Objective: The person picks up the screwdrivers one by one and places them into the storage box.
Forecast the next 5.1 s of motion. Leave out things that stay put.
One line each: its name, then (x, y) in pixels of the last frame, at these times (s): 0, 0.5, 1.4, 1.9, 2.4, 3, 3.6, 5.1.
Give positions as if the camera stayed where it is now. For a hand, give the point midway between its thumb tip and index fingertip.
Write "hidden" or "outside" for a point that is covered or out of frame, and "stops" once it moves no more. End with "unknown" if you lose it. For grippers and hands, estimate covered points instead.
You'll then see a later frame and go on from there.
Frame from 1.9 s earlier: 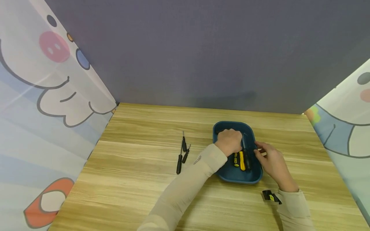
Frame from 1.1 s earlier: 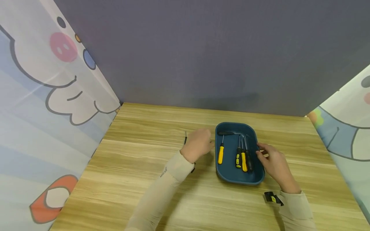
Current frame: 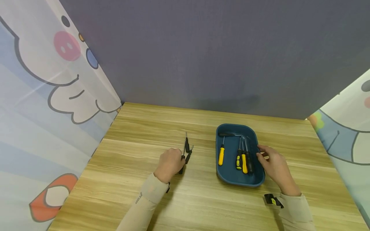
long black screwdriver: (183, 160) (182, 160) (186, 155) (210, 146) (240, 139) hidden hidden (228, 152)
left hand: (181, 165) (181, 167) (185, 162) (210, 149) (240, 148) (247, 155) (243, 156) (188, 161)

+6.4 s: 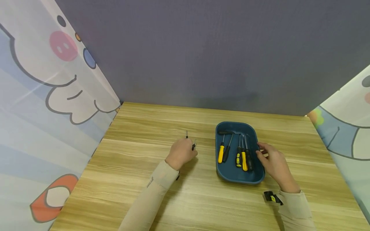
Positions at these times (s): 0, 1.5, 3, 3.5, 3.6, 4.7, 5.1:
short black screwdriver: (194, 147) hidden (232, 152) stops
small black screwdriver: (187, 137) (187, 137) (187, 137) (187, 137) (186, 141) (189, 139) (202, 134)
left hand: (191, 156) (244, 151) (192, 145) (185, 145) (185, 146) (188, 144) (201, 139)

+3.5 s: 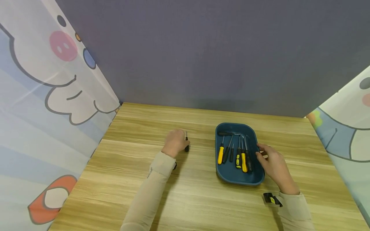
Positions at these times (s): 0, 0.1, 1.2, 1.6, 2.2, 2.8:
small black screwdriver: (187, 143) (187, 142) (190, 140) (203, 135) (227, 133) hidden
left hand: (185, 146) (185, 147) (188, 145) (201, 140) (226, 144) (244, 151)

